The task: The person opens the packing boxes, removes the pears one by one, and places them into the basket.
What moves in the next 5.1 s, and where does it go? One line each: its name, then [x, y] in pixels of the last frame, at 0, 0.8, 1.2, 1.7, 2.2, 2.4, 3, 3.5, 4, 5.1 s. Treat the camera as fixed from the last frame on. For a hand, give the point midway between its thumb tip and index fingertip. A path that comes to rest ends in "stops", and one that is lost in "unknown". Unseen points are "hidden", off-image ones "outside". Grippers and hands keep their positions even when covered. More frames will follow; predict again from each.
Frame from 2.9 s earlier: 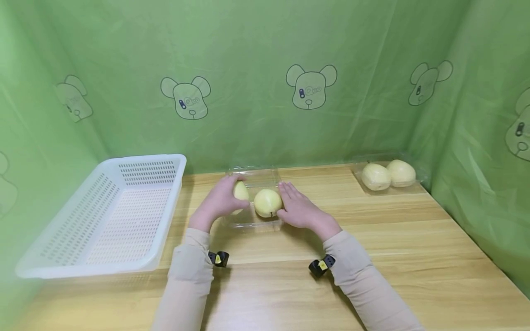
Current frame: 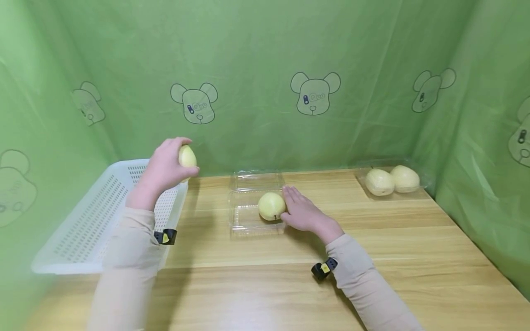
pale yellow pear: [184, 160] [164, 152] [160, 154] [162, 163] [165, 170] [166, 174] [168, 179] [169, 184] [169, 190] [170, 191]
left hand: [207, 156] [187, 148] [181, 147] [181, 152] [183, 161] [184, 163] [188, 171] stops

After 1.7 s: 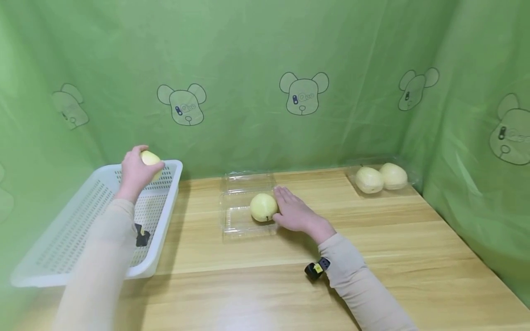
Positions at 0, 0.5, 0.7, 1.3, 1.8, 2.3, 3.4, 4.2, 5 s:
pale yellow pear: [149, 165] [152, 173] [154, 177] [156, 182] [158, 188] [158, 194] [159, 194] [163, 190] [163, 190]
left hand: [169, 154] [172, 163] [173, 166] [178, 173] [179, 178] [178, 177] [176, 177] [174, 177] [172, 164]

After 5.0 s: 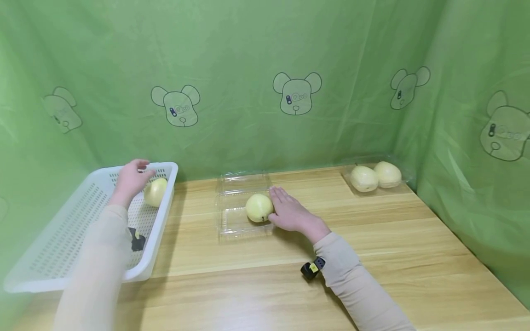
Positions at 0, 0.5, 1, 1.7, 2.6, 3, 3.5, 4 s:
left hand: [167, 165] [169, 154] [176, 148] [198, 149] [228, 161] [236, 162] [253, 171] [268, 181]

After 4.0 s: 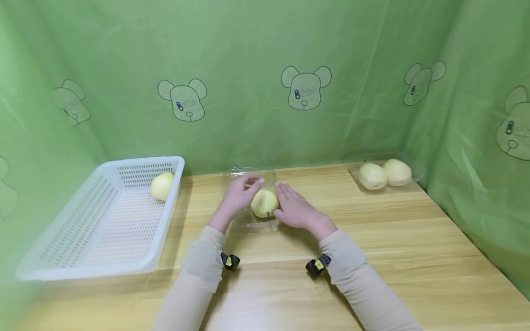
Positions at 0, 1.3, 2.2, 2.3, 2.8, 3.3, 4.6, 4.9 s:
pale yellow pear: [264, 203] [265, 205] [261, 206] [261, 206] [261, 206] [261, 206] [253, 198] [247, 193]
left hand: [274, 178] [280, 194] [282, 202] [282, 203] [282, 203] [282, 203] [274, 193] [268, 189]

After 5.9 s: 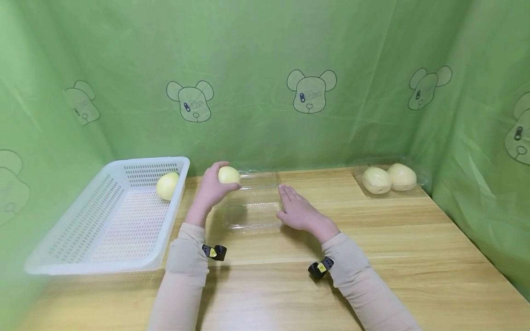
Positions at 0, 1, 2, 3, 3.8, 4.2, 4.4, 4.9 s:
pale yellow pear: [228, 179] [219, 173] [201, 160] [177, 152] [168, 157] [163, 161] [161, 162] [154, 170]
left hand: [247, 174] [238, 167] [221, 154] [198, 147] [188, 150] [184, 153] [182, 156] [173, 163]

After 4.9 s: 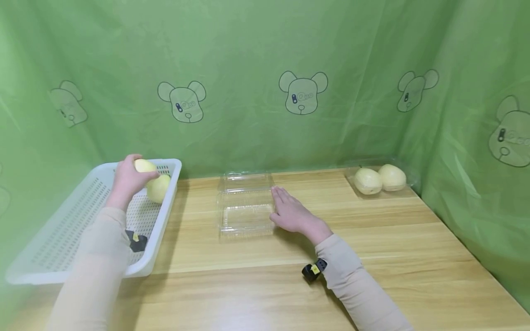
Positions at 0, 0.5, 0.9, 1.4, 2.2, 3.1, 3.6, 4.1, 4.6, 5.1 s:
pale yellow pear: [144, 171] [137, 175] [137, 178] [137, 182] [135, 187] [136, 193] [136, 196] [137, 196] stops
left hand: [164, 164] [157, 168] [156, 170] [156, 175] [156, 180] [157, 186] [161, 191] stops

